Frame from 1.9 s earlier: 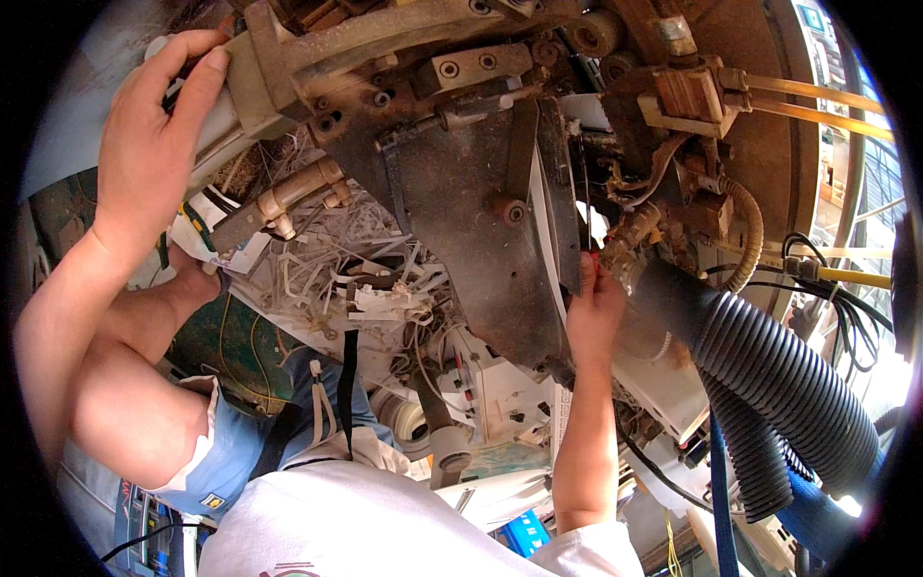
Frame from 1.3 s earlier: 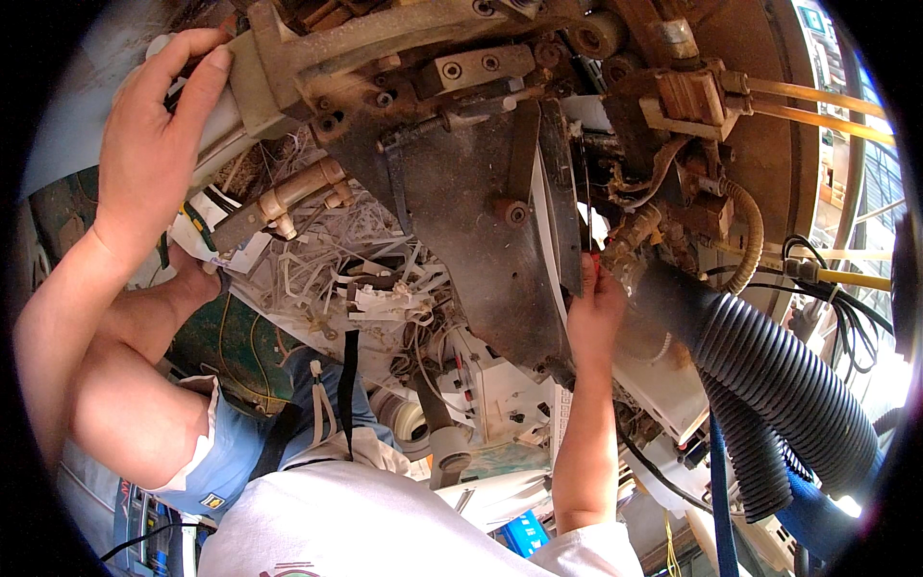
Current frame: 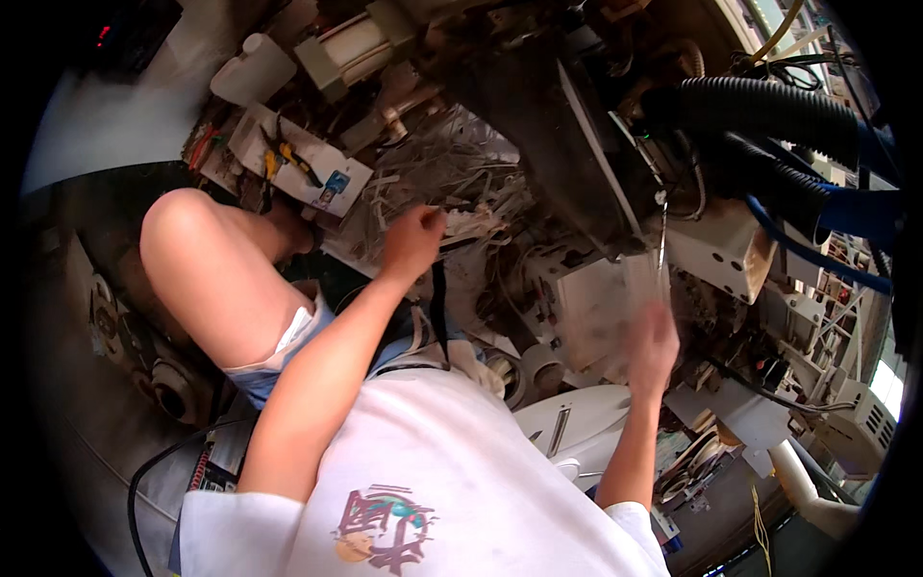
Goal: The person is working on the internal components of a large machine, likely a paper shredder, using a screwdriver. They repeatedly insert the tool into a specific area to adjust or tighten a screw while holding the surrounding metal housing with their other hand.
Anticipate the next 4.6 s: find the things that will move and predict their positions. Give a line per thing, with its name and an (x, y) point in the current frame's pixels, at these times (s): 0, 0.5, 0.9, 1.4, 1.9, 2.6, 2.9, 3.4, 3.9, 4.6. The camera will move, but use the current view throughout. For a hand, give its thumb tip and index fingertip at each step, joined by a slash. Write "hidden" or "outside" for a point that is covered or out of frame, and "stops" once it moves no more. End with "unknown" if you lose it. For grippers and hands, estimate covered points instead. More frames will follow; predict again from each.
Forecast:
red-handled screwdriver: (659, 288) (510, 298) (481, 273) (470, 257) (475, 261) (497, 288) (538, 313) (564, 321) (557, 328) (653, 234)
left hand: (443, 216)/(437, 220) (445, 227)/(435, 221) (444, 225)/(435, 220) (445, 220)/(440, 218) (444, 219)/(443, 217) (433, 215)/(433, 212) (431, 213)/(430, 215) (537, 243)/(551, 192) (523, 216)/(516, 226) (489, 235)/(480, 233)
right hand: (646, 305)/(641, 314) (502, 306)/(500, 308) (477, 285)/(485, 273) (469, 264)/(474, 258) (476, 271)/(481, 269) (510, 300)/(506, 287) (562, 324)/(525, 322) (589, 336)/(546, 333) (583, 345)/(539, 342) (658, 241)/(649, 250)

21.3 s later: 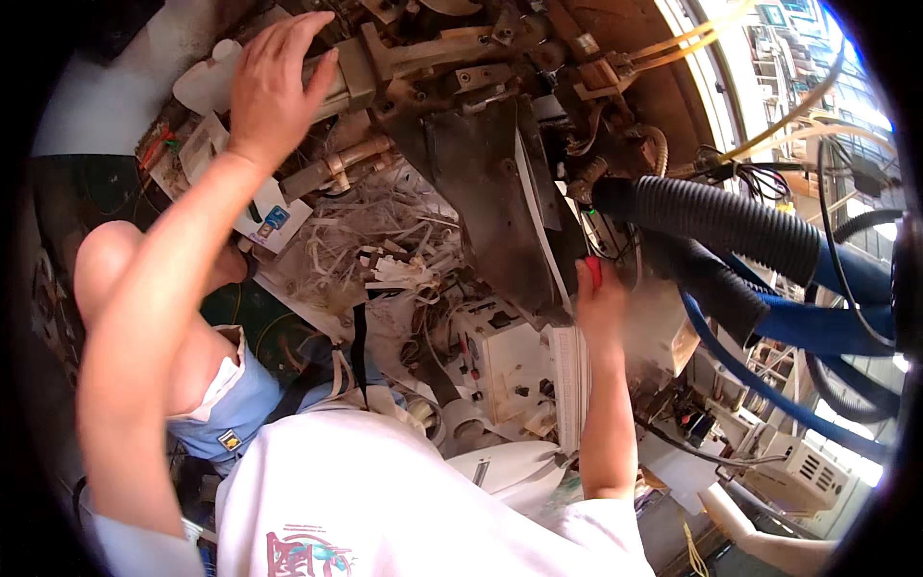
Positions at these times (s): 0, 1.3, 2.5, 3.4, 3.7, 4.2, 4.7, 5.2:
red-handled screwdriver: (591, 261) (421, 340) (434, 278) (487, 367) (493, 389) (587, 349) (580, 227) (572, 213)
left hand: (332, 47)/(332, 13) (380, 270)/(370, 258) (393, 272)/(387, 270) (435, 294)/(444, 280) (431, 311)/(430, 307) (422, 265)/(398, 277) (393, 168)/(372, 151) (339, 58)/(333, 28)
right hand: (582, 264)/(591, 265) (417, 355)/(420, 346) (435, 278)/(444, 281) (514, 377)/(485, 373) (515, 402)/(492, 390) (588, 362)/(575, 355) (574, 230)/(572, 233) (567, 216)/(564, 221)

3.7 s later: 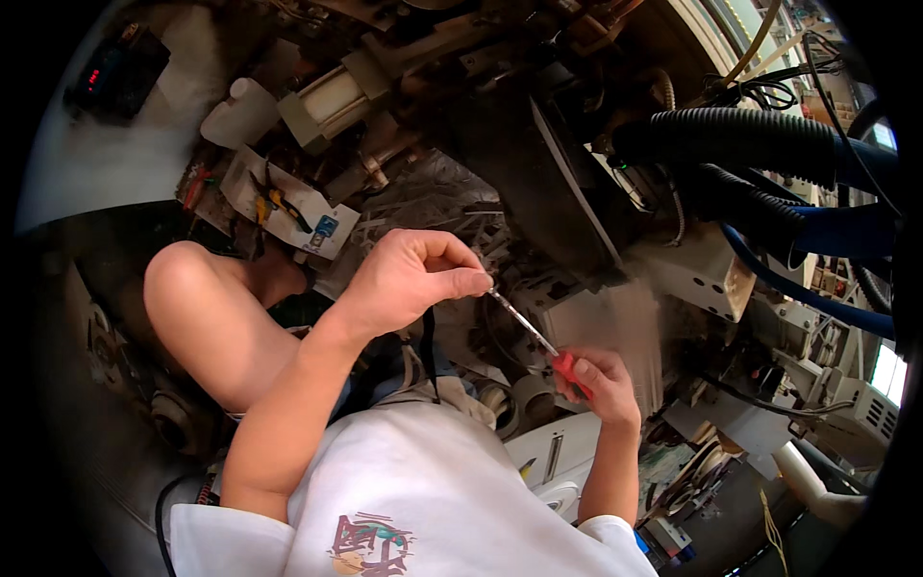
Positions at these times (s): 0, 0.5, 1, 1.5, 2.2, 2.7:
red-handled screwdriver: (555, 353) (644, 303) (618, 184) (607, 172) stops
left hand: (481, 277)/(480, 274) (468, 239)/(448, 255) (423, 153)/(400, 141) (350, 69)/(337, 45) (353, 62)/(346, 48) (343, 68)/(336, 55)
right hand: (578, 363)/(555, 355) (647, 316)/(633, 312) (612, 188)/(612, 192) (603, 175)/(602, 181) (601, 182)/(601, 183) (602, 183)/(602, 185)

